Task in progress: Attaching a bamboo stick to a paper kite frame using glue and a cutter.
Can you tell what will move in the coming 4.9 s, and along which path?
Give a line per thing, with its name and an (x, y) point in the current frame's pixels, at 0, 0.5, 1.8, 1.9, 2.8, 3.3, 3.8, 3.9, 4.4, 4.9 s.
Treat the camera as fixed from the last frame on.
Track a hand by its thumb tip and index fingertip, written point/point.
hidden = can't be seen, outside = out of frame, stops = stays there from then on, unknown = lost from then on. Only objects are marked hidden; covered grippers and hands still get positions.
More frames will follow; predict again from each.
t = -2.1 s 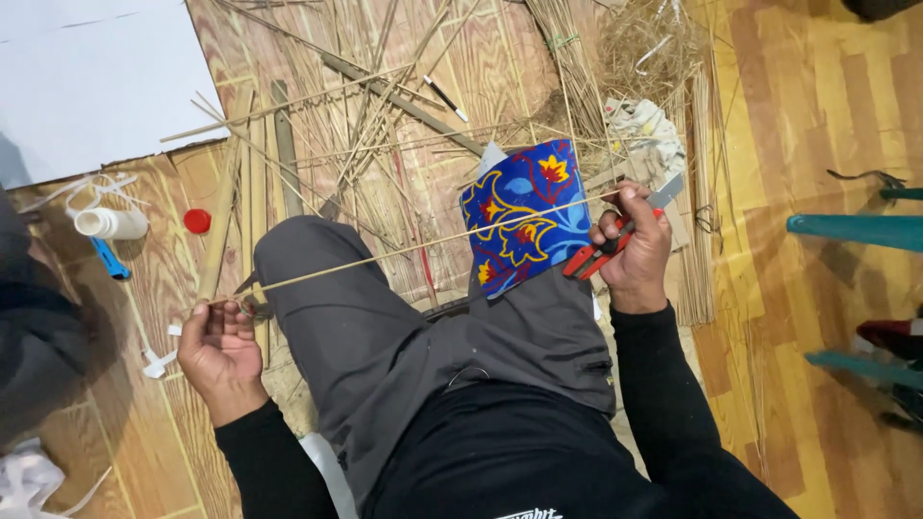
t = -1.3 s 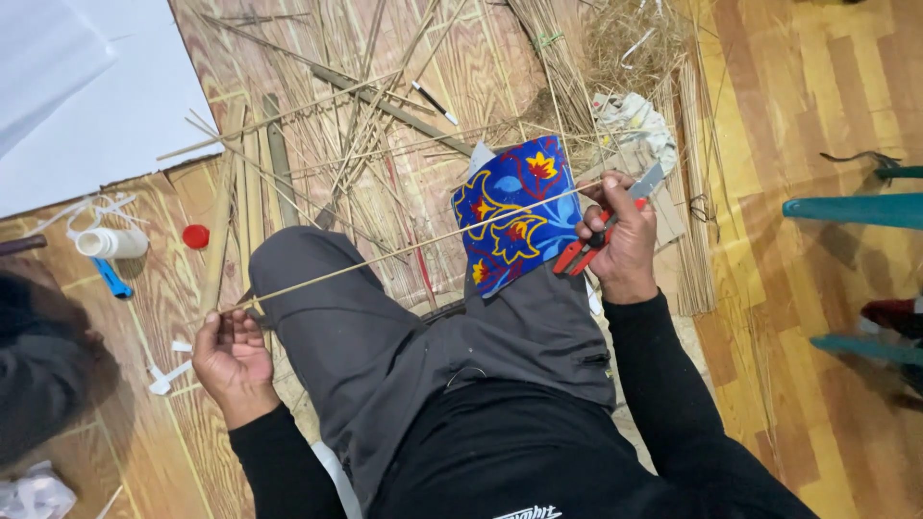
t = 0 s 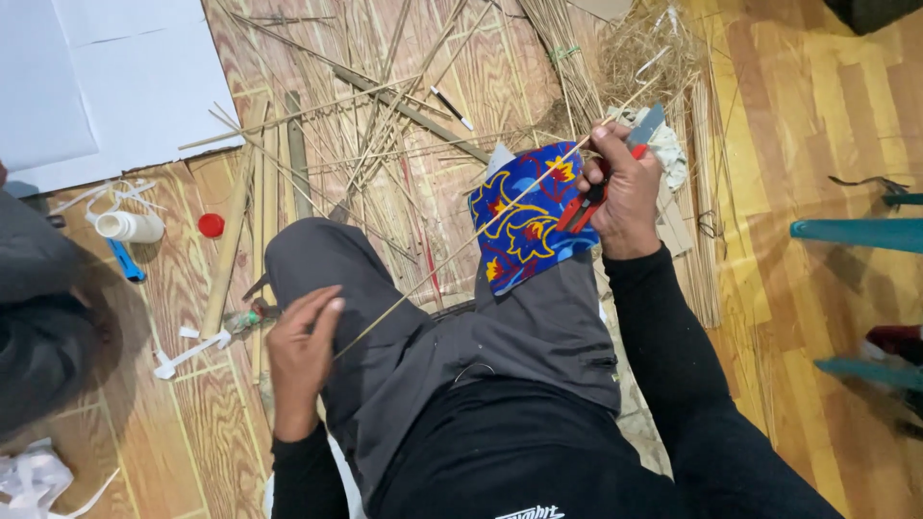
thin bamboo stick: (495, 219) (506, 197) (437, 232) (433, 231) (379, 247) (350, 217) (389, 235) (420, 266) (390, 269) (392, 322)
red utility cutter: (610, 176) (573, 172) (488, 193) (488, 183) (424, 253) (437, 293) (465, 280) (470, 280) (493, 274) (516, 250)
left hand: (340, 302)/(340, 289) (441, 293)/(440, 282) (434, 246)/(431, 237) (419, 216)/(414, 207) (333, 119)/(339, 123) (238, 102)/(264, 113) (355, 226)/(367, 226) (371, 258)/(374, 256) (391, 263)/(391, 275) (435, 278)/(440, 276)
right hand: (601, 127)/(605, 128) (557, 123)/(559, 123) (451, 168)/(457, 167) (446, 160)/(452, 160) (386, 250)/(393, 253) (404, 296)/(408, 296) (435, 280)/(435, 282) (441, 280)/(441, 281) (463, 262)/(465, 273) (499, 228)/(499, 219)

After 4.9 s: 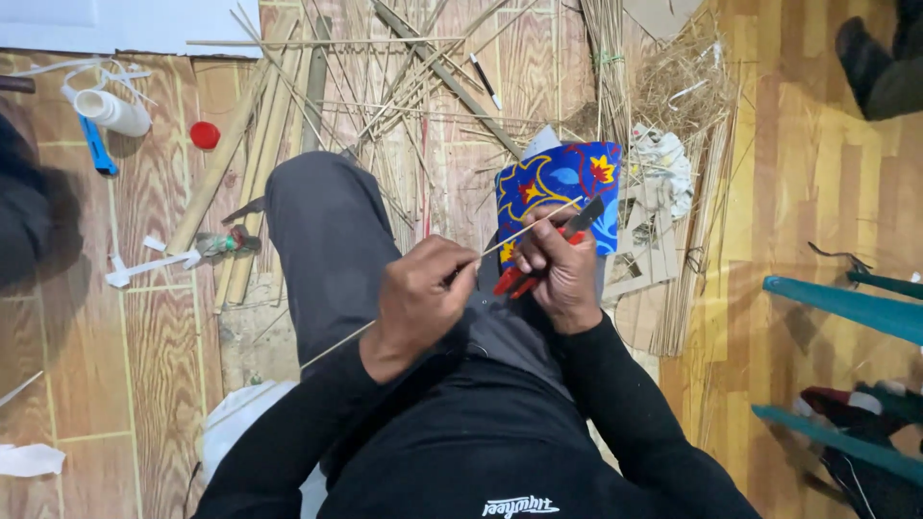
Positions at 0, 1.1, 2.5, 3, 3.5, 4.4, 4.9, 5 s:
thin bamboo stick: (411, 293) (417, 317) (498, 303) (494, 310) (498, 317) (501, 316) (494, 321) (489, 327)
red utility cutter: (551, 251) (582, 236) (576, 265) (576, 261) (573, 267) (572, 265) stops
left hand: (474, 261)/(482, 260) (489, 263)/(495, 258) (548, 251)/(542, 249) (538, 263)/(535, 262) (547, 265)/(544, 261) (547, 264)/(544, 258) (538, 272)/(538, 266) (534, 275)/(534, 269)
right hand: (540, 225)/(541, 215) (568, 208)/(571, 192) (564, 265)/(566, 252) stops

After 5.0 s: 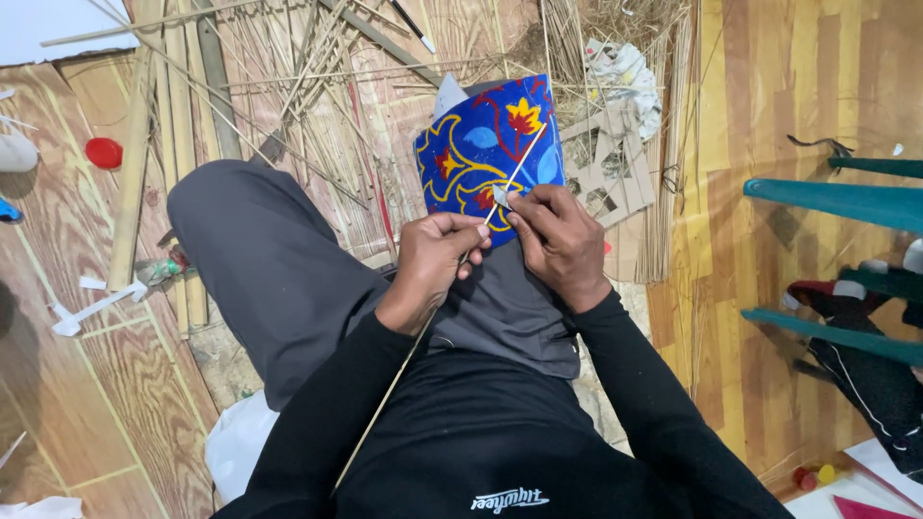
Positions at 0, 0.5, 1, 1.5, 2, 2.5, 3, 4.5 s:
thin bamboo stick: (443, 298) (428, 322) (437, 311) (447, 294) (436, 313) (422, 336) (405, 361) (443, 290)
left hand: (483, 231)/(484, 222) (467, 257)/(468, 249) (479, 240)/(482, 233) (486, 226)/(487, 219) (474, 247)/(475, 239) (461, 266)/(461, 259) (447, 291)/(448, 284) (486, 226)/(491, 223)

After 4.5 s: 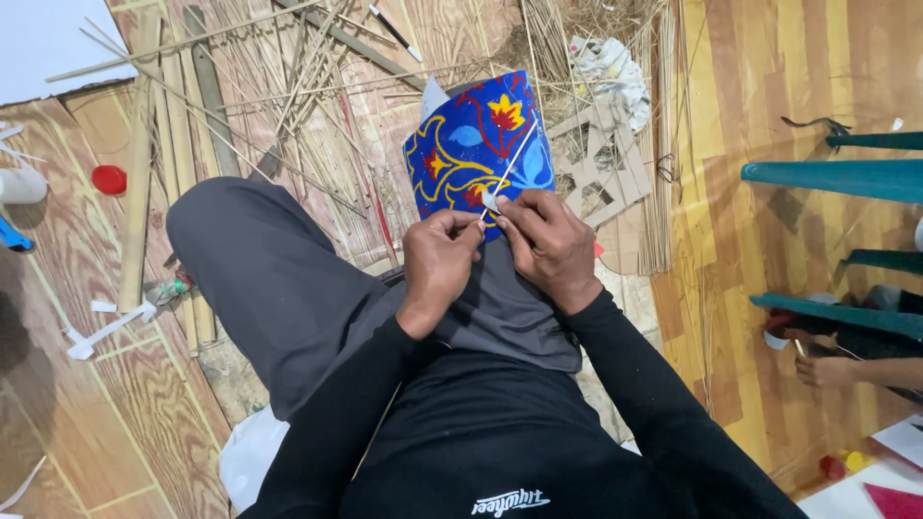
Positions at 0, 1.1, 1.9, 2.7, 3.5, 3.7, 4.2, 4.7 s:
thin bamboo stick: (440, 293) (431, 315) (412, 347) (441, 296) (420, 339) (415, 345) (407, 349) (444, 293)
red utility cutter: (508, 213) (509, 213) (513, 210) (513, 220) (515, 206) (514, 208) (523, 201) (511, 216)
left hand: (479, 227)/(484, 224) (465, 247)/(468, 240) (452, 280)/(453, 270) (479, 225)/(483, 224) (454, 267)/(457, 264) (448, 277)/(450, 272) (438, 282)/(440, 276) (479, 224)/(481, 223)

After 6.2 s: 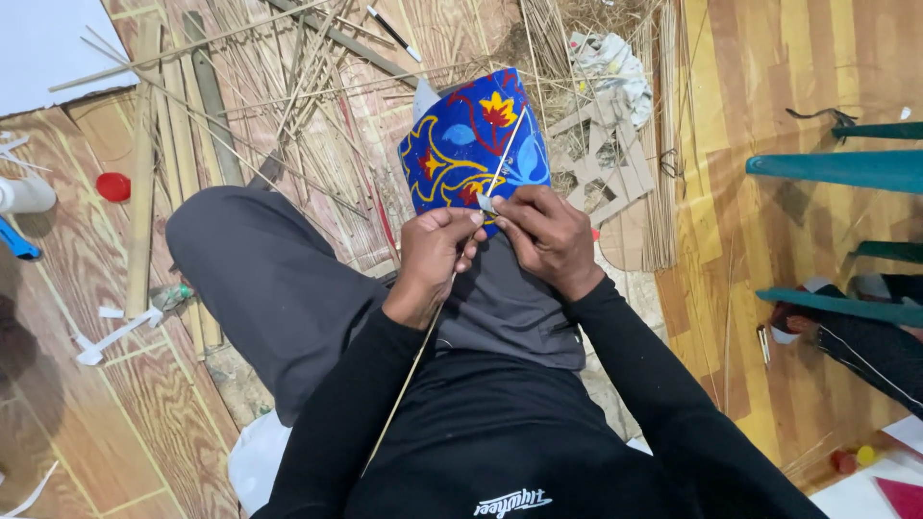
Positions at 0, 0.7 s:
thin bamboo stick: (444, 288) (426, 330)
left hand: (477, 217)/(480, 216) (459, 254)/(461, 254)

